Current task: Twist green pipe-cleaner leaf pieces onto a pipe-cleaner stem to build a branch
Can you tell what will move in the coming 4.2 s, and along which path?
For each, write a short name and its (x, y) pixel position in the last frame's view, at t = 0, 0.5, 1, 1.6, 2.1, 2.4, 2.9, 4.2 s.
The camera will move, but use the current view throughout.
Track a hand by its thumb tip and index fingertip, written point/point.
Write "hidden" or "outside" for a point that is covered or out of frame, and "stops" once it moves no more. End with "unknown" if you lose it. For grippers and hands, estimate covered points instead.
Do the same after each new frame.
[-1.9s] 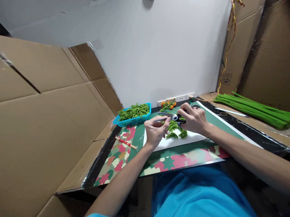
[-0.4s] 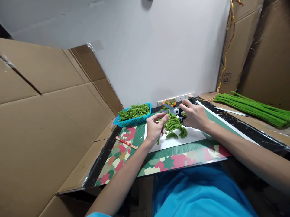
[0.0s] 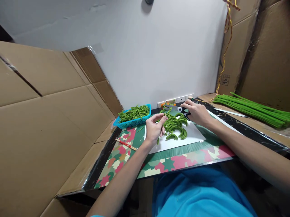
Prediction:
black-handled scissors: (182, 110) (187, 109) (195, 103) (196, 111) (197, 110) (197, 111) (200, 115) (200, 115)
long green pipe cleaner with hooked end: (160, 130) (160, 130) (181, 137) (187, 157) stops
green pipe-cleaner stem piece: (167, 113) (167, 113) hidden hidden hidden hidden (173, 122) (175, 117)
left hand: (167, 116)/(165, 116) (167, 115)/(164, 115) (183, 138)/(186, 137) (181, 133)/(183, 132) (179, 129)/(181, 129) (177, 126)/(178, 124) (176, 122)/(175, 124) (175, 120)/(173, 126)
right hand: (190, 113)/(181, 107) (195, 109)/(182, 102) (197, 111)/(193, 102) (203, 112)/(196, 108) (206, 112)/(197, 109) (201, 113)/(194, 110) (174, 122)/(175, 126) (175, 113)/(180, 117)

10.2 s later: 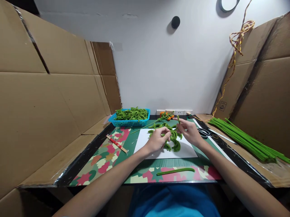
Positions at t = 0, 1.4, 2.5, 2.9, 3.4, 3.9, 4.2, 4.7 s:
green pipe-cleaner stem piece: (177, 126) (172, 129) stops
left hand: (173, 132)/(170, 136) (167, 127)/(167, 132) (166, 125)/(164, 131) (166, 125)/(164, 130) (168, 126)/(165, 130) (167, 125)/(164, 130) (166, 126)/(165, 130) (172, 132)/(171, 132)
right hand: (176, 125)/(172, 119) (173, 133)/(168, 123) (174, 131)/(174, 132) (174, 131)/(174, 133) (175, 131)/(174, 134) (174, 132)/(174, 132) (174, 131)/(177, 134) (173, 134)/(173, 135)

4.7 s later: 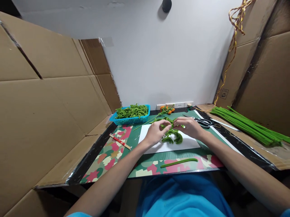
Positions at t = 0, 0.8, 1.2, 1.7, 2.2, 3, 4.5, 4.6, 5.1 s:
black-handled scissors: (199, 121) (196, 119) (195, 118) (177, 114) (176, 116) (174, 126) (170, 124) stops
green pipe-cleaner stem piece: (173, 124) (166, 122) (163, 119) (157, 117) (157, 118) (154, 116) (163, 122) stops
left hand: (172, 126)/(172, 125) (168, 119)/(169, 121) (167, 119)/(165, 119) (160, 114)/(158, 119) (159, 116)/(158, 119) (157, 115)/(156, 117) (165, 118)/(166, 117) (165, 118)/(166, 117) (164, 117)/(165, 120)
right hand: (174, 127)/(174, 128) (200, 122)/(197, 117) (195, 119)/(195, 112) (182, 120)/(178, 110) (180, 121)/(176, 111) (189, 128)/(177, 136) (182, 123)/(171, 134) (182, 123)/(170, 134) (181, 123)/(169, 132)

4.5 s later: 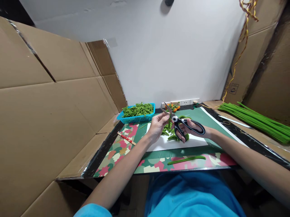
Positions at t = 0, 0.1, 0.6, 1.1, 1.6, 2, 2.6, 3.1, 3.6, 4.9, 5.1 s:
black-handled scissors: (177, 121) (177, 121) (176, 120) (178, 122) (176, 121) (177, 122) (176, 122) (175, 122) (176, 122) (196, 108) (196, 109)
left hand: (171, 115)/(172, 114) (170, 115)/(172, 114) (170, 114)/(171, 117) (171, 115)/(170, 122) (171, 115)/(170, 121) (171, 116)/(170, 121) (170, 115)/(169, 121) (171, 116)/(169, 121) (171, 116)/(169, 120) (170, 116)/(171, 116) (170, 116)/(172, 115)
right hand: (188, 120)/(177, 131) (188, 120)/(176, 131) (187, 120)/(174, 129) (185, 120)/(176, 133) (179, 127)/(175, 132) (182, 133)/(175, 133) (180, 130)/(175, 132) (177, 130)/(174, 132) (177, 129)/(176, 131) (197, 114)/(197, 109) (197, 114)/(198, 108)

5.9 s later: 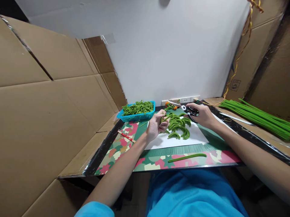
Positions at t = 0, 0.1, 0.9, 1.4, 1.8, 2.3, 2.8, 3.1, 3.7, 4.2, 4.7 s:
black-handled scissors: (185, 109) (184, 110) (181, 114) (181, 115) (181, 115) (181, 115) (180, 116) (180, 116) (184, 110) (185, 110) (183, 114)
green pipe-cleaner stem piece: (164, 119) (165, 118) (168, 116) (167, 117) (166, 117) (166, 117) (166, 117) (165, 116) (167, 110) (165, 112) (164, 112)
left hand: (165, 115)/(163, 117) (166, 115)/(162, 117) (171, 114)/(172, 115) (169, 114)/(170, 113) (168, 114)/(168, 113) (169, 114)/(168, 112) (170, 114)/(168, 113) (170, 114)/(168, 112) (167, 111)/(170, 111) (167, 111)/(167, 112) (166, 111)/(168, 113)
right hand: (185, 115)/(185, 107) (184, 116)/(183, 107) (181, 120)/(180, 111) (190, 119)/(181, 112) (190, 119)/(181, 112) (189, 119)/(181, 112) (182, 120)/(180, 113) (181, 120)/(179, 115) (182, 116)/(183, 109) (184, 117)/(184, 109) (185, 118)/(182, 113)

